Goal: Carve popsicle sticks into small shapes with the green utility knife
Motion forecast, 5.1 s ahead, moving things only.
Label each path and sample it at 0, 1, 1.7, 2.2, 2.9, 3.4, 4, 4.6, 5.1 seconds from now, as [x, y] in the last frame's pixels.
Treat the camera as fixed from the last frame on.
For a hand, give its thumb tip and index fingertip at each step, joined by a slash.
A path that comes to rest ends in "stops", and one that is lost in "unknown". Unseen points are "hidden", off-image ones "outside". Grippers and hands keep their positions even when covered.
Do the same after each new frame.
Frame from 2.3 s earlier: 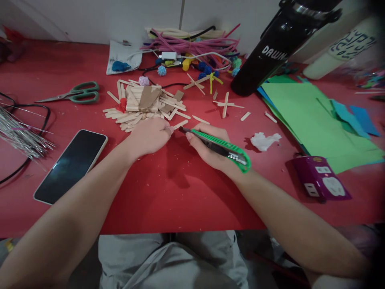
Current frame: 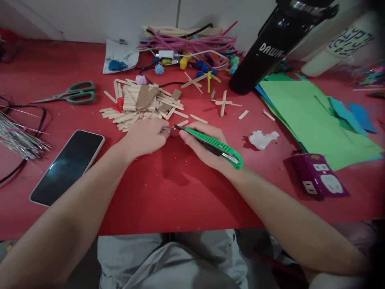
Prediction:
right hand: [181, 134]/[180, 137] [185, 130]/[184, 134] [184, 132]/[184, 138] [182, 129]/[192, 143] [183, 130]/[189, 143] [185, 129]/[189, 143] [183, 131]/[188, 143] [181, 132]/[191, 143] [185, 129]/[191, 143]

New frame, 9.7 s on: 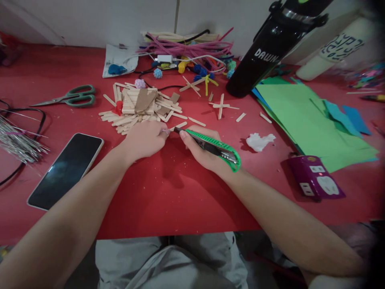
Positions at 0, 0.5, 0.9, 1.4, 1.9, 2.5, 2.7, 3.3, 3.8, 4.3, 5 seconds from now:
right hand: [182, 134]/[190, 148] [181, 135]/[184, 146] [181, 135]/[184, 146] [181, 134]/[183, 146] [182, 134]/[184, 146] [181, 135]/[181, 145] [181, 134]/[187, 148] [182, 133]/[183, 145] [182, 133]/[183, 146] [181, 131]/[187, 147] [182, 129]/[190, 146]

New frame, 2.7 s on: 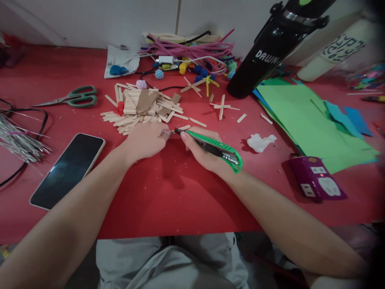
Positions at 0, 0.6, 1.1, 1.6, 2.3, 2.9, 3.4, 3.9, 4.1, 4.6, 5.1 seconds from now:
green utility knife: [211, 146] [211, 146] [211, 146] [212, 145] [214, 141] [221, 142] [217, 147] [215, 148] [215, 147] [214, 148] [212, 152]
wooden popsicle stick: [179, 130] [178, 129] [178, 129] [179, 129] [178, 131] [179, 137] [177, 140] [174, 143] stops
left hand: [166, 132]/[164, 140] [166, 132]/[164, 141] [166, 132]/[163, 141] [166, 133]/[164, 141] [167, 133]/[164, 141] [172, 131]/[164, 143] [173, 122]/[161, 134] [172, 124]/[164, 135] stops
right hand: [182, 135]/[188, 149] [183, 133]/[184, 146] [183, 134]/[185, 147] [182, 132]/[188, 148] [184, 129]/[191, 147] [190, 127]/[189, 140] [183, 134]/[186, 147] [182, 135]/[184, 150] [181, 135]/[186, 154] [181, 137]/[184, 153] [181, 142]/[186, 155]

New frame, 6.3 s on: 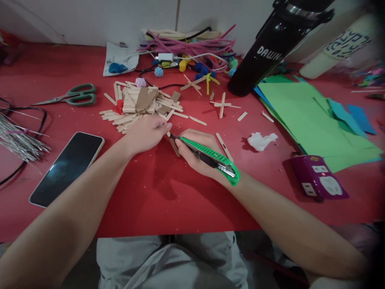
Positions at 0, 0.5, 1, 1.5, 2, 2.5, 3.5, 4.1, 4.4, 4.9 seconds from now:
green utility knife: [207, 157] [207, 156] [213, 152] [223, 143] [244, 127] [229, 132] [215, 142] [213, 143] [211, 144] [208, 145]
wooden popsicle stick: [173, 144] [173, 144] [175, 144] [176, 138] [185, 119] [182, 124] [180, 123] [180, 125] stops
left hand: [170, 125]/[163, 136] [169, 125]/[163, 136] [170, 125]/[160, 135] [171, 120]/[161, 131] [173, 115]/[166, 129] [176, 130]/[168, 139] [168, 131]/[167, 139] stops
right hand: [177, 142]/[185, 155] [176, 143]/[184, 155] [182, 137]/[189, 154] [188, 129]/[183, 138] [213, 108]/[208, 114] [200, 115]/[195, 118] [185, 129]/[180, 134] [183, 130]/[178, 134] [181, 131]/[184, 144] [178, 131]/[191, 147]

